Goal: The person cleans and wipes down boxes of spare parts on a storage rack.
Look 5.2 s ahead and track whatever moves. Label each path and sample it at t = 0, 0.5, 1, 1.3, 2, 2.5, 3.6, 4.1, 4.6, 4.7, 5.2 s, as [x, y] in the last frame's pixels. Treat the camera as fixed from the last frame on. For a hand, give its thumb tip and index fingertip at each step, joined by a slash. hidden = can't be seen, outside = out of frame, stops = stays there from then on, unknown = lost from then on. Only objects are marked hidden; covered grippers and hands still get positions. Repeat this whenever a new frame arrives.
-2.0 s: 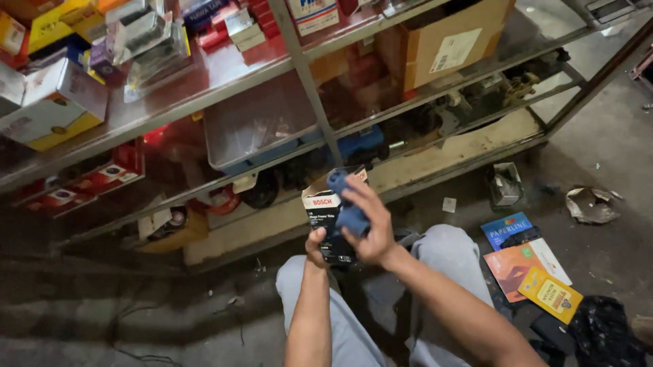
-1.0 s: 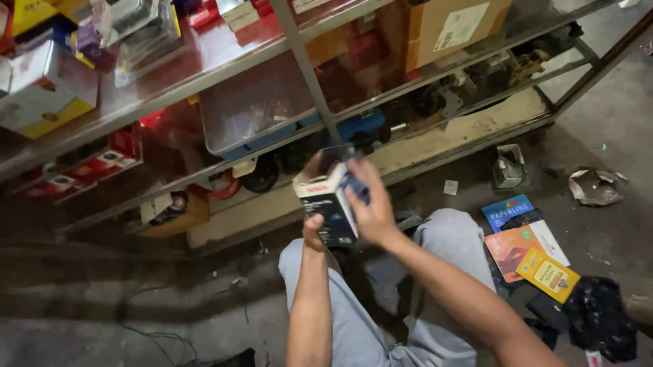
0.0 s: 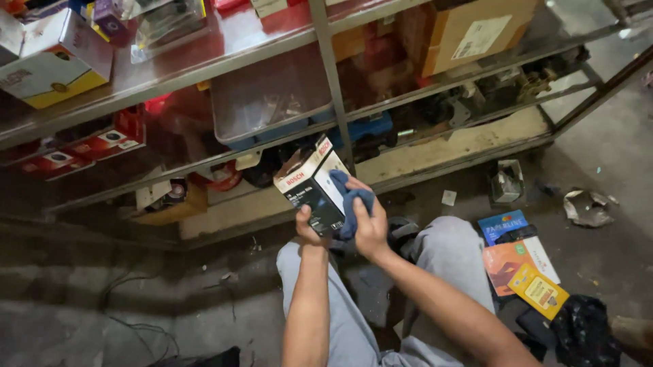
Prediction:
black and white Bosch cardboard box: [314, 189] [325, 196] [330, 196] [341, 197] [345, 201] [340, 200] [339, 195] [349, 204] [331, 191] [341, 192] [348, 189]
blue cleaning cloth: [353, 204] [355, 203] [355, 187] [385, 183] [392, 175] [384, 180] [386, 189] [393, 172] [383, 189] [394, 180] [397, 174]
left hand: [304, 208]/[315, 187] [328, 213]/[319, 179] [323, 221]/[332, 196] [311, 214]/[312, 182] [335, 196]/[323, 182] [321, 199]/[316, 182] [332, 192]/[319, 180] [336, 206]/[312, 176] [315, 195]/[297, 172] [327, 197]/[298, 174] [328, 199]/[305, 174]
right hand: [353, 202]/[346, 189] [355, 202]/[350, 182] [351, 194]/[351, 173] [379, 175]/[378, 169] [383, 171]/[383, 158] [374, 179]/[379, 164] [377, 179]/[378, 167] [388, 166]/[375, 172] [375, 181]/[373, 169] [384, 174]/[382, 162] [388, 170]/[377, 166]

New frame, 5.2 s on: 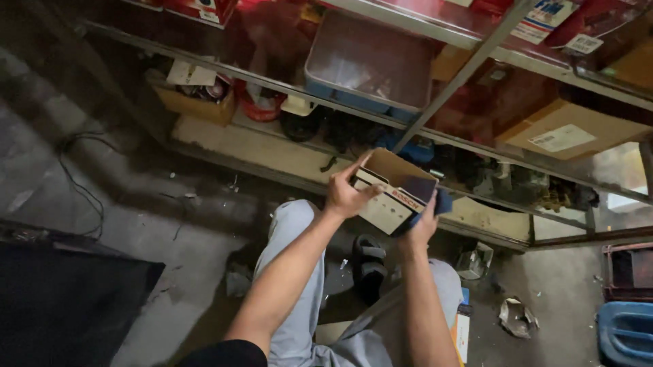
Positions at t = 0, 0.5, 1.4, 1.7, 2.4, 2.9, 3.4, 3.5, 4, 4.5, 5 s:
black and white Bosch cardboard box: [394, 191] [386, 182] [405, 181] [413, 183] [410, 190] [412, 188] [409, 196] [406, 196] [393, 178] [410, 196] [406, 189]
blue cleaning cloth: [439, 204] [431, 218] [404, 222] [406, 228] [416, 226] [449, 213] [459, 213] [454, 210] [390, 223] [391, 228] [392, 234]
left hand: [385, 189]/[370, 154] [367, 181]/[362, 163] [402, 211]/[382, 168] [400, 209]/[396, 186] [407, 216]/[390, 178] [408, 212]/[399, 180] [394, 206]/[394, 197] [388, 202]/[386, 188] [372, 191]/[373, 181] [385, 206]/[387, 196] [385, 206]/[382, 193]
right hand: [435, 195]/[423, 186] [448, 197]/[424, 180] [416, 197]/[398, 184] [428, 201]/[410, 188] [432, 197]/[411, 189] [471, 206]/[451, 181] [468, 202]/[452, 202] [458, 202]/[444, 213] [401, 198]/[383, 186] [432, 204]/[416, 189] [437, 205]/[408, 188]

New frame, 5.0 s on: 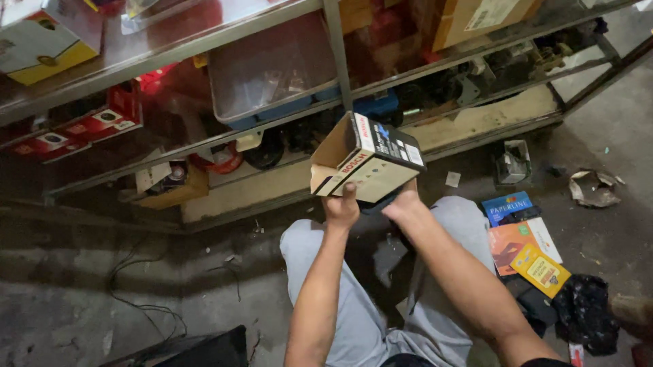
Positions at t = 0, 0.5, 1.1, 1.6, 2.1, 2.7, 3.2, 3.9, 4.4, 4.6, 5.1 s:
black and white Bosch cardboard box: [366, 158] [351, 158] [346, 161] [341, 178] [356, 187] [334, 179] [348, 190] [331, 165] [346, 169] [359, 183] [334, 156]
blue cleaning cloth: [380, 204] [419, 161] [402, 166] [379, 174] [395, 157] [371, 175] [393, 164] [385, 174] [393, 166] [420, 161] [386, 172]
left hand: [353, 186]/[351, 173] [340, 180]/[335, 169] [327, 165]/[324, 153] [329, 201]/[343, 174] [350, 213]/[338, 152] [323, 200]/[322, 157] [329, 200]/[322, 154] [323, 180]/[309, 160] [337, 183]/[328, 159] [343, 194]/[338, 173] [318, 172]/[309, 158]
right hand: [405, 155]/[371, 155] [418, 155]/[414, 139] [390, 164]/[391, 148] [368, 174]/[365, 153] [383, 158]/[380, 133] [372, 166]/[368, 154] [397, 153]/[382, 151] [384, 163]/[382, 150] [385, 160]/[391, 138] [407, 149]/[400, 140] [377, 163]/[382, 147]

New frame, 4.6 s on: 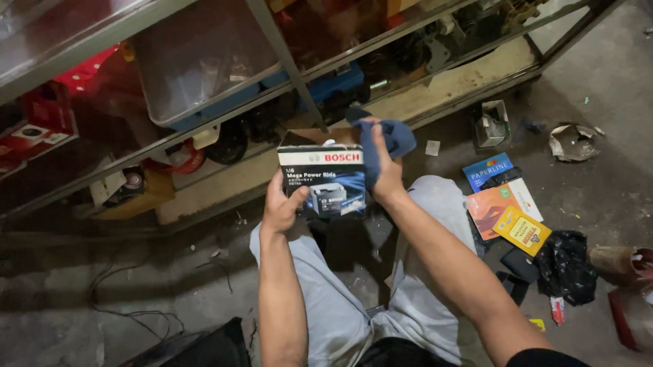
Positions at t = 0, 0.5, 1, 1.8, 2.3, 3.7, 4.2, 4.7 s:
black and white Bosch cardboard box: [323, 173] [293, 148] [292, 151] [320, 176] [327, 165] [329, 150] [329, 163] [321, 164]
blue cleaning cloth: [386, 143] [349, 159] [330, 180] [343, 174] [367, 145] [381, 131] [391, 130] [387, 137]
left hand: [306, 188]/[302, 164] [281, 165]/[271, 150] [305, 188]/[304, 162] [326, 197]/[317, 160] [320, 199]/[310, 156] [307, 168]/[293, 142] [305, 169]/[301, 153] [293, 171]/[297, 157]
right hand: [370, 131]/[363, 122] [337, 152]/[342, 133] [324, 173]/[322, 151] [334, 168]/[329, 135] [358, 137]/[351, 136] [378, 122]/[377, 119] [379, 139]/[381, 121] [379, 135]/[371, 133]

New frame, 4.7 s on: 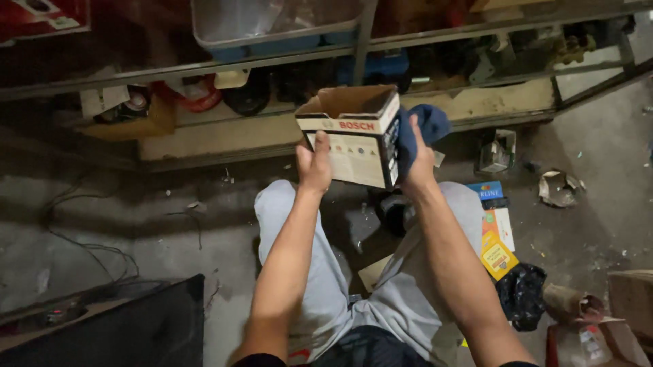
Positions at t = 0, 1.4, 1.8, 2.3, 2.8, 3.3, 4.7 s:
black and white Bosch cardboard box: [350, 137] [358, 139] [343, 140] [361, 152] [335, 138] [349, 152] [366, 136]
blue cleaning cloth: [421, 128] [406, 137] [382, 149] [392, 150] [370, 160] [406, 142] [445, 130]
left hand: [327, 135]/[329, 122] [346, 154]/[321, 105] [332, 148]/[337, 112] [349, 164]/[347, 117] [328, 158]/[326, 113] [315, 166]/[332, 131] [331, 153]/[334, 141]
right hand: [416, 124]/[405, 120] [389, 133]/[388, 123] [375, 164]/[373, 114] [383, 151]/[391, 105] [366, 154]/[370, 122] [402, 118]/[381, 115] [454, 120]/[427, 99]

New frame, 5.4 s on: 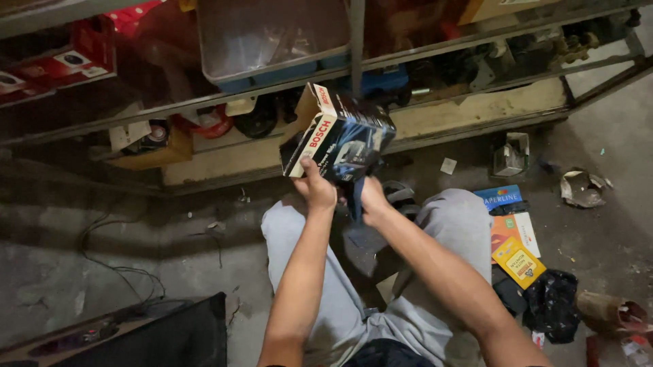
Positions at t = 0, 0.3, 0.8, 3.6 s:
black and white Bosch cardboard box: [338, 135] [329, 136] [424, 69] hidden
blue cleaning cloth: [354, 194] [359, 187] [352, 218] [349, 222]
left hand: [305, 160]/[305, 147] [318, 155]/[283, 143] [423, 111]/[363, 72] outside
right hand: [350, 173]/[344, 177] [359, 175]/[365, 159] [355, 204]/[354, 196] [355, 223]/[347, 209]

